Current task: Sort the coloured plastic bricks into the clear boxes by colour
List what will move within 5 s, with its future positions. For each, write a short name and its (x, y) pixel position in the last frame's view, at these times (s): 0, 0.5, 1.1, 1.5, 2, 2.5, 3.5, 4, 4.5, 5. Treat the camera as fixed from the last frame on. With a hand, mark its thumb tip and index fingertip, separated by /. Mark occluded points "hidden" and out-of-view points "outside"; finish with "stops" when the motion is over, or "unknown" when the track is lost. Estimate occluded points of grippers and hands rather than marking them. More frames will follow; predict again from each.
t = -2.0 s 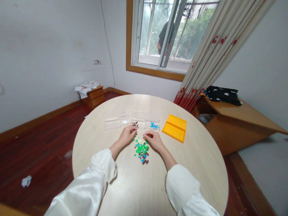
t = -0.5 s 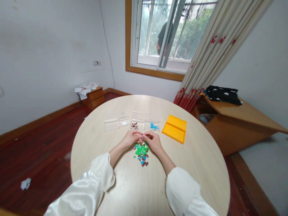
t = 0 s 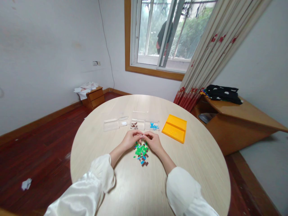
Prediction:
small brown brick: (141, 136) (138, 131) (136, 123) hidden hidden hidden hidden hidden hidden hidden
left hand: (144, 137)/(143, 135) (140, 132)/(139, 132) (137, 121)/(136, 121) (138, 120)/(135, 116) (135, 127)/(132, 131) (130, 128)/(128, 133) (135, 139)/(137, 140) (134, 138)/(137, 139) (133, 138)/(137, 139) (135, 143)/(138, 142)
right hand: (143, 135)/(141, 137) (143, 135)/(141, 135) (145, 134)/(143, 134) (145, 134)/(143, 134) (145, 135)/(142, 135) (148, 138)/(143, 138) (151, 140)/(147, 142) (149, 144)/(144, 144) (151, 142)/(146, 142) (150, 143)/(147, 142)

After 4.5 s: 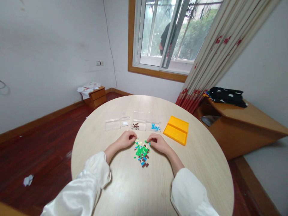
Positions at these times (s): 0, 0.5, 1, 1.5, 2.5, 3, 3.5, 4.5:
small blue brick: hidden hidden hidden (148, 140) (150, 134) (141, 137) (145, 136) (158, 124)
small blue brick: hidden hidden (137, 143) (137, 142) (137, 133) (140, 137) (144, 136) (158, 124)
left hand: (134, 139)/(137, 140) (135, 143)/(138, 143) (138, 145)/(138, 143) (135, 143)/(138, 144) (137, 135)/(138, 136) (140, 138)/(140, 138) (141, 138)/(140, 138) (139, 135)/(138, 136)
right hand: (152, 143)/(147, 143) (151, 144)/(148, 143) (151, 144)/(147, 143) (149, 140)/(148, 141) (150, 135)/(150, 134) (142, 138)/(140, 137) (145, 135)/(143, 136) (159, 126)/(157, 123)

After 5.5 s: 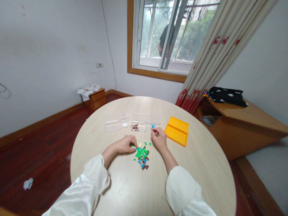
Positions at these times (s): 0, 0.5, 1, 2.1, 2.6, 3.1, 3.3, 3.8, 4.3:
small blue brick: (136, 149) (136, 141) (138, 143) hidden hidden hidden hidden hidden hidden
left hand: (134, 150)/(138, 150) (135, 143)/(136, 143) (138, 144)/(138, 144) (138, 149)/(142, 150) stops
right hand: (153, 131)/(150, 130) (143, 148)/(142, 148) (142, 148)/(140, 148) (145, 136)/(146, 136) (145, 137)/(146, 136) (145, 137)/(146, 136) (145, 137)/(146, 136) (145, 136)/(144, 134) (145, 136)/(144, 135)

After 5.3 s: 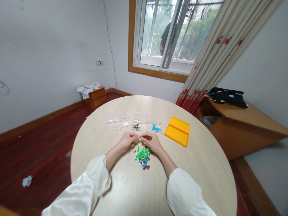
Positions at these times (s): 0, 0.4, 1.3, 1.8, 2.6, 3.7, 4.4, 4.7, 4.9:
small blue brick: (140, 137) (153, 128) (156, 128) hidden hidden hidden hidden hidden hidden
small blue brick: hidden hidden (131, 136) (135, 139) (157, 128) hidden hidden hidden hidden
left hand: (142, 138)/(139, 140) (136, 138)/(137, 133) (135, 131)/(138, 133) (139, 133)/(141, 132) (135, 130)/(137, 131) (144, 156)/(146, 158) (144, 158)/(147, 159) stops
right hand: (140, 139)/(140, 137) (152, 129)/(153, 128) (161, 126)/(159, 125) (135, 139)/(135, 137) (157, 128)/(158, 128) (161, 129)/(158, 126) stops

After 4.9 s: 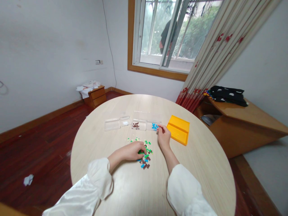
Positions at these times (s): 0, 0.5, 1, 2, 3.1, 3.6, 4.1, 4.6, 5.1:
blue rectangular brick: (146, 160) (146, 160) (146, 160) hidden (140, 135) (138, 133) (139, 133) (138, 135) (157, 124)
left hand: (142, 156)/(146, 157) (143, 150)/(146, 150) (146, 156)/(149, 159) (146, 156)/(146, 160) unknown
right hand: (160, 128)/(157, 126) (159, 128)/(156, 126) (159, 128)/(156, 126) (158, 128)/(156, 127) (140, 136)/(139, 135) (142, 132)/(142, 131) (141, 134)/(141, 133) (139, 135)/(138, 134) (159, 126)/(156, 123)

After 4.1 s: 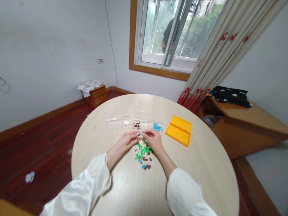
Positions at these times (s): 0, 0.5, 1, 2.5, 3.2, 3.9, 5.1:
blue rectangular brick: (140, 133) (139, 135) (159, 125) hidden hidden hidden hidden
small blue brick: (141, 162) (141, 162) (141, 162) (141, 162) (141, 162) (137, 158) hidden
right hand: (142, 134)/(143, 133) (141, 135)/(139, 134) (160, 126)/(158, 123) (162, 127)/(160, 123) (161, 128)/(158, 125) stops

